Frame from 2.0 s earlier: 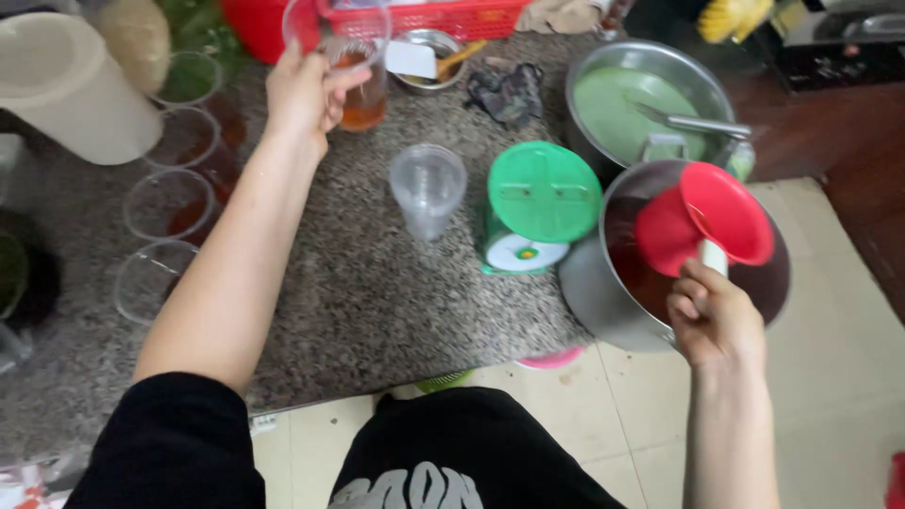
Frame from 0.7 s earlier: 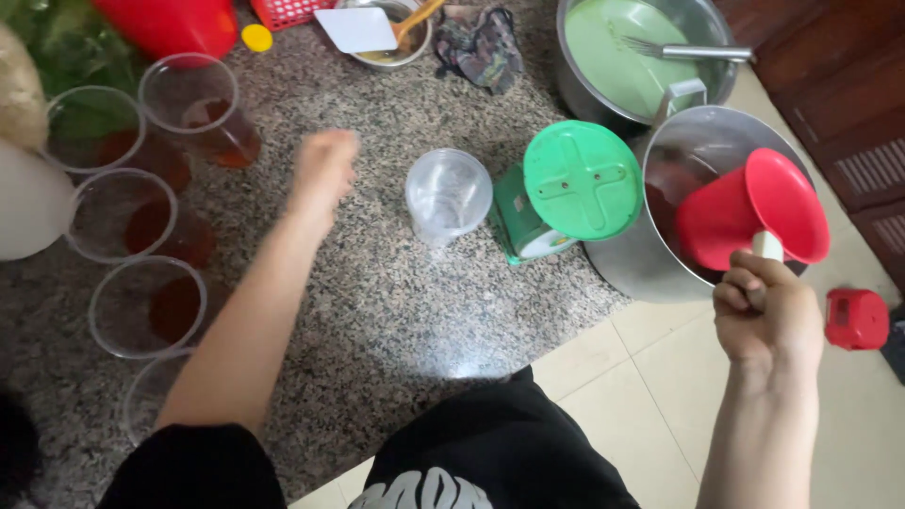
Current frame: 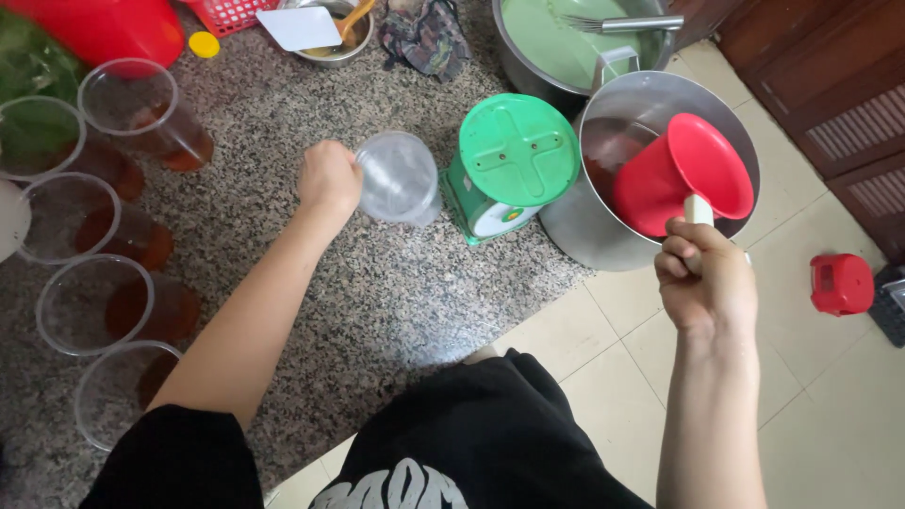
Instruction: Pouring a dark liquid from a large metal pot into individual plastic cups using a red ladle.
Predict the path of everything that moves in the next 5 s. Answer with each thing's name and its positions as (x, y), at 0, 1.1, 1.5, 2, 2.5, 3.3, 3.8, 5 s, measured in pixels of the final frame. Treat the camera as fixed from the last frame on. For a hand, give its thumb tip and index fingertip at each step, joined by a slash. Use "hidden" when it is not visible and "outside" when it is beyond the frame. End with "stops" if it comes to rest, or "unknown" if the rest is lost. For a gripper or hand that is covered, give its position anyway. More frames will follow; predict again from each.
red ladle with white handle: (684, 180) (798, 72) (760, 70) (749, 79) (742, 93) (640, 202) (761, 126) (778, 100)
clear plastic cup: (397, 178) (608, 149) (624, 153) (624, 156) stops
clear plastic cup: hidden (436, 186) (436, 186) (436, 186) (414, 178) (406, 214) (430, 233) (430, 231)
left hand: (357, 168)/(355, 162) (560, 118)/(543, 141) (561, 118)/(548, 138) (546, 122)/(546, 132) (418, 210)/(408, 177) (404, 251)/(404, 258) (422, 273)/(420, 266) (431, 264)/(431, 252)
right hand: (681, 227)/(686, 222) (794, 232)/(804, 150) (780, 222)/(794, 135) (779, 223)/(807, 141) (767, 230)/(790, 146) (690, 252)/(668, 232) (828, 224)/(803, 196) (846, 190)/(847, 110)

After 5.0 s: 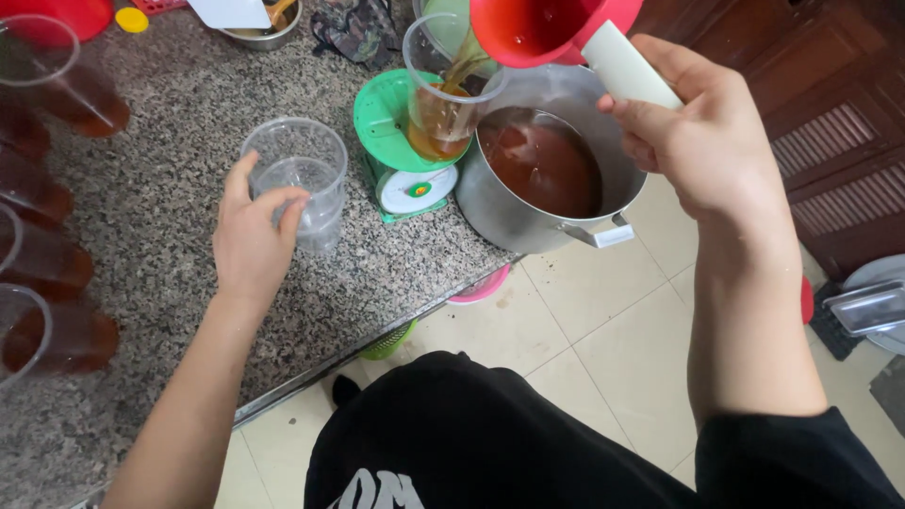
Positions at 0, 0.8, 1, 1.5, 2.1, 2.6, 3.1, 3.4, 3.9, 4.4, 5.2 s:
red ladle with white handle: (552, 25) (551, 47) (569, 49) (612, 111) (573, 130) (543, 133) (531, 133) (533, 137) (560, 136) (627, 34) (570, 11)
clear plastic cup: (450, 86) (450, 86) (450, 86) (456, 92) (151, 82) (84, 158) (76, 152) (86, 149) stops
clear plastic cup: (297, 173) (301, 188) (304, 191) (297, 207) (297, 207) (297, 207) (297, 207) (298, 200) (305, 168) (442, 64) (471, 93)
left hand: (302, 207)/(302, 196) (311, 228)/(309, 208) (344, 211)/(311, 157) (420, 62)/(425, 48) (128, 72)/(127, 47) (108, 181)/(53, 177) (130, 167)/(114, 191) (301, 191)/(279, 178) (290, 164)/(280, 169) (391, 33)/(391, 60) (440, 59)/(430, 94)
right hand: (613, 106)/(614, 39) (629, 106)/(621, 39) (666, 97)/(639, 42) (637, 173)/(635, 169) (604, 157)/(594, 147) (578, 141)/(567, 136) (566, 147)/(557, 143) (569, 152)/(554, 145) (593, 171)/(587, 168) (633, 153)/(634, 105) (615, 139)/(629, 66)

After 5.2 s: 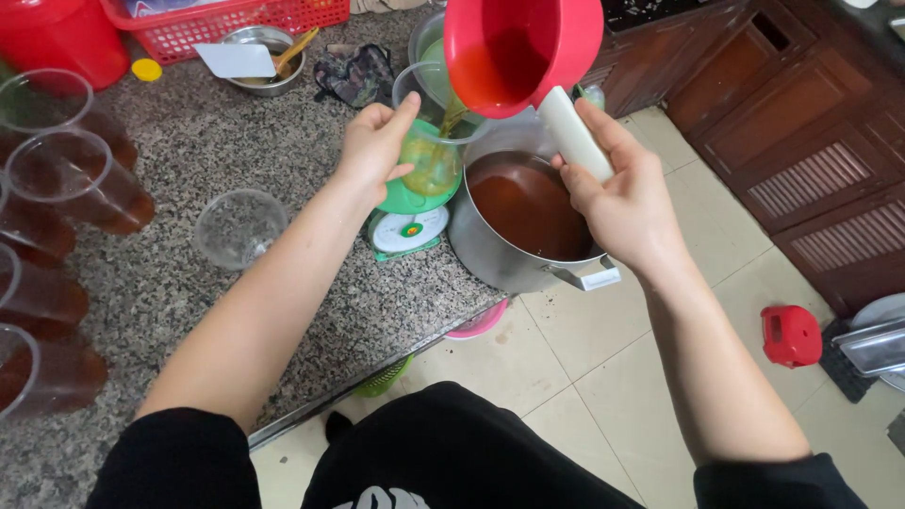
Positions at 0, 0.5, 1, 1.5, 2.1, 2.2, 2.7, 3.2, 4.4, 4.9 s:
red ladle with white handle: (520, 54) (503, 56) (490, 62) (554, 178) (543, 170) (559, 139) (536, 52) (516, 67) (507, 96) (502, 97)
clear plastic cup: (240, 230) (240, 230) (277, 228) (334, 261) stops
left hand: (413, 96)/(405, 127) (335, 164)/(312, 161) (299, 253)/(298, 255) (377, 305)/(363, 269) (303, 273)/(272, 262) (302, 272)/(284, 274) (307, 273)/(300, 291) (306, 273)/(305, 288) (301, 275)/(299, 288) (299, 275)/(300, 289)
right hand: (570, 169)/(580, 101) (559, 173)/(561, 100) (561, 172)/(555, 98) (580, 228)/(572, 202) (614, 211)/(601, 206) (634, 198)/(623, 195) (616, 132)/(604, 87) (584, 138)/(587, 86) (577, 133)/(576, 77) (575, 132)/(571, 81)

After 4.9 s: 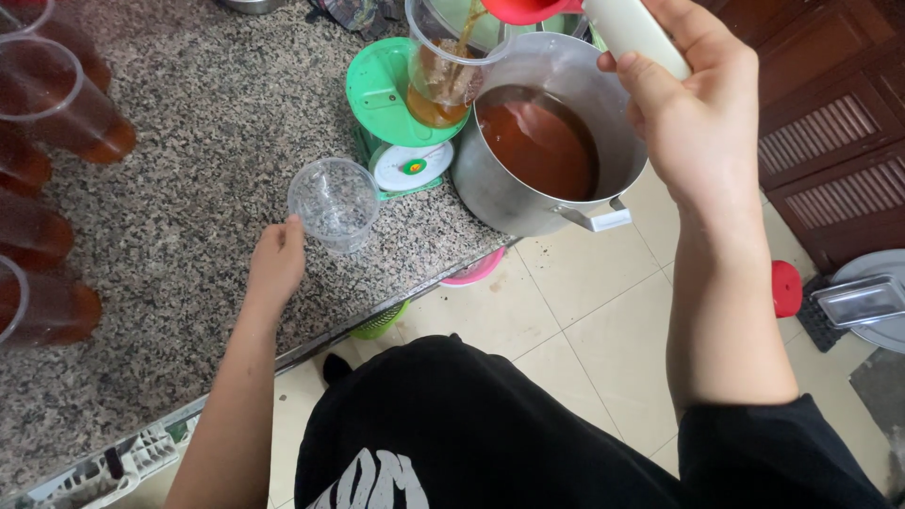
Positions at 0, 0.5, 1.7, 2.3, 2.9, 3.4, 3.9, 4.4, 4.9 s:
red ladle with white handle: (544, 10) (542, 10) (579, 89) (544, 95) (537, 104) (552, 103) (565, 134) (532, 151) (585, 114)
clear plastic cup: (451, 57) (451, 57) (447, 42) (108, 98) (68, 186) (57, 169) stops
clear plastic cup: (334, 204) (334, 204) (334, 204) (334, 204) (334, 204) (331, 208) (330, 74) (443, 42) (450, 54)
left hand: (294, 218)/(294, 234) (294, 217)/(294, 232) (417, 23)/(427, 19) (111, 115)/(66, 85) (73, 197)/(33, 200) (305, 197)/(294, 225) (265, 45)/(271, 76) (386, 9)/(377, 24) (402, 15)/(396, 34)
right hand: (626, 56)/outside (625, 56)/outside (651, 156)/(626, 149) (609, 138)/(587, 132) (592, 147)/(574, 140) (605, 147)/(587, 143) (590, 173)/(588, 157) (563, 190)/(565, 197) (647, 168)/(639, 166)

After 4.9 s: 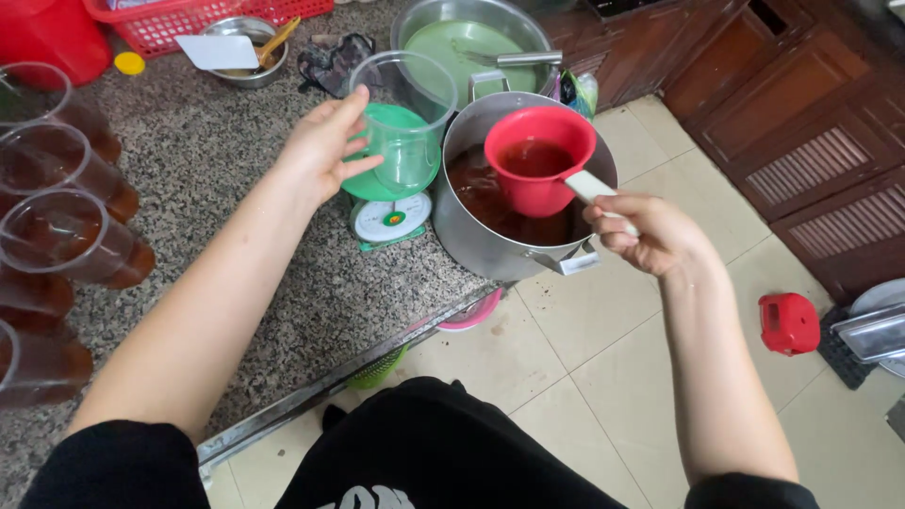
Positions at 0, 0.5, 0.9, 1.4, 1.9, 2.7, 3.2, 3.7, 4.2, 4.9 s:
red ladle with white handle: (540, 160) (526, 46) (479, 39) (488, 44) (491, 51) (488, 68) (479, 72) (473, 74) (470, 74) (489, 80)
left hand: (363, 91)/(364, 106) (369, 96)/(371, 110) (370, 95)/(374, 111) (370, 94)/(376, 112) (368, 95)/(373, 120) (370, 99)/(371, 128) stops
right hand: (603, 204)/(597, 202) (600, 131)/(591, 126) (540, 129)/(526, 116) (540, 123)/(527, 97) (542, 121)/(533, 92) (536, 129)/(527, 93) (534, 128)/(523, 86) (529, 125)/(520, 81) (527, 127)/(517, 84) (544, 117)/(531, 103)

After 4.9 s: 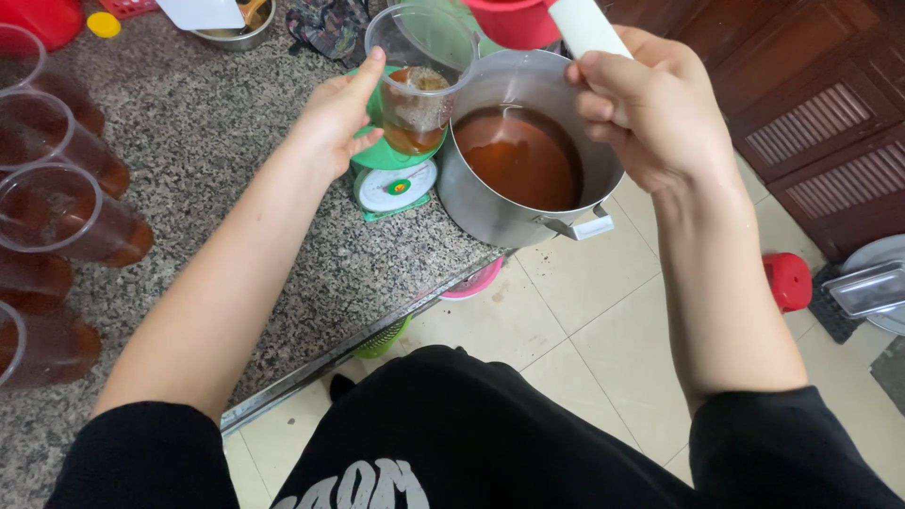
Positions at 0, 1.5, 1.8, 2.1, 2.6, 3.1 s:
red ladle with white handle: (526, 23) (503, 146) (506, 156) (507, 148) (505, 119) (521, 122)
clear plastic cup: (420, 78) (117, 293) (113, 300) stops
left hand: (377, 52)/(374, 82) (109, 323)/(68, 315) (102, 332)/(59, 333) (161, 324)/(151, 330) (335, 317)/(330, 311) (345, 321)/(343, 313)
right hand: (587, 65)/(571, 49) (524, 167)/(515, 158) (529, 166)/(520, 162) (536, 165)/(527, 166) (531, 196)/(534, 164) (544, 200)/(555, 170)

